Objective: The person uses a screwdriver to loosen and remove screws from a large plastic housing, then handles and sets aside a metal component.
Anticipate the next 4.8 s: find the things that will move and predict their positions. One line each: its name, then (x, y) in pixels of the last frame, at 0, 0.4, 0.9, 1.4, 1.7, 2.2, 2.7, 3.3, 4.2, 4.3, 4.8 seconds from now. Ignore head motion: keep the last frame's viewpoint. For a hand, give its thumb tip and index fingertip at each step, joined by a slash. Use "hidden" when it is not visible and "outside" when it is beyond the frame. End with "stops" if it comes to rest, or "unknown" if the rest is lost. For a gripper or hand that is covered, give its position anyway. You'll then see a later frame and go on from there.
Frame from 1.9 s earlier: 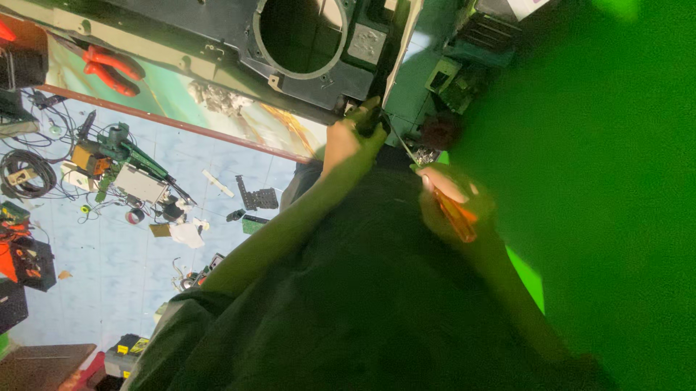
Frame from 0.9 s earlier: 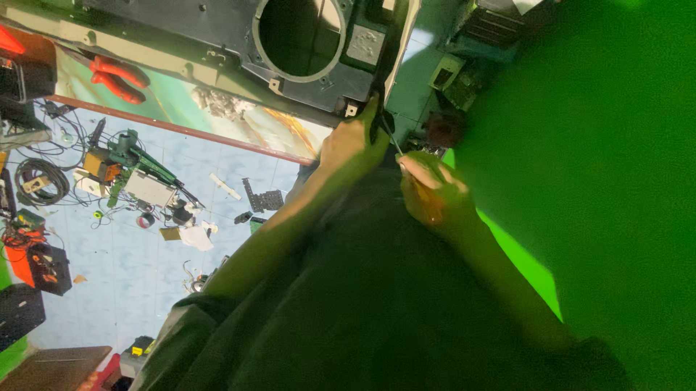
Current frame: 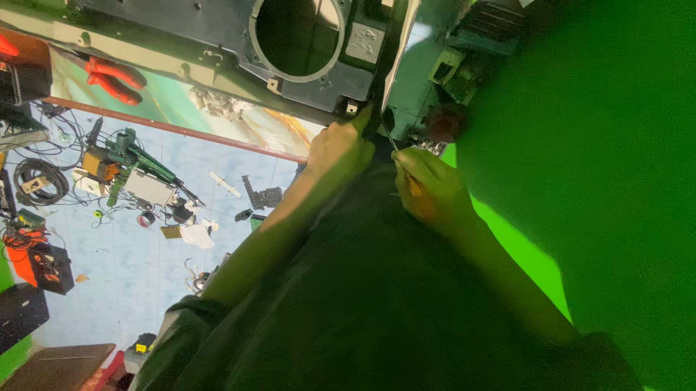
orange-handled screwdriver: (406, 172) (405, 170) (410, 169) (414, 174) (416, 174) (401, 161) (406, 155) (419, 161) (424, 75) (419, 86) (393, 103)
left hand: (367, 147)/(360, 129) (368, 146)/(365, 117) (374, 144)/(361, 133) (368, 146)/(361, 140) (370, 137)/(365, 121) (365, 131)/(367, 111) (365, 138)/(369, 110) (360, 143)/(357, 132) (365, 135)/(362, 140) (352, 136)/(353, 131) (244, 159)/(239, 148)
right hand: (398, 171)/(396, 156) (399, 171)/(397, 156) (401, 172)/(399, 155) (404, 178)/(401, 160) (405, 178)/(404, 158) (395, 162)/(397, 143) (396, 157)/(397, 142) (410, 159)/(411, 149) (403, 92)/(433, 50) (410, 90)/(436, 50) (398, 120)/(405, 104)

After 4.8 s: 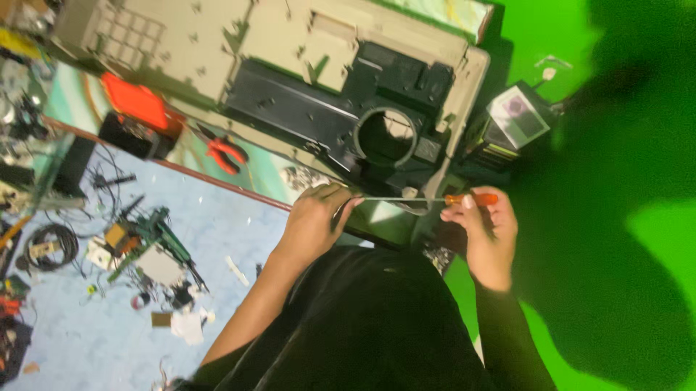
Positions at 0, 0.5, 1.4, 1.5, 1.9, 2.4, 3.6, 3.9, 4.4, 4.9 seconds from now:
orange-handled screwdriver: (437, 200) (378, 196) (360, 185) (355, 186) (345, 201) stops
red-handled pliers: (220, 149) (220, 149) (220, 149) (220, 149) (220, 149) (220, 149) (183, 148) (244, 178) (362, 227) (413, 216)
left hand: (357, 204)/(354, 197) (266, 186)/(270, 181) (278, 176)/(282, 168) (270, 181)/(269, 175) (204, 192)/(204, 188) (156, 174)/(155, 162) (133, 168)/(133, 147) (182, 203)/(187, 183) (308, 257)/(321, 241) (376, 243)/(386, 226)
right hand: (465, 199)/(469, 191) (367, 215)/(376, 204) (344, 203)/(351, 188) (337, 205)/(344, 190) (275, 206)/(278, 192) (185, 164)/(185, 150) (165, 151)/(172, 134) (235, 191)/(246, 179) (366, 255)/(383, 243) (430, 237)/(443, 224)

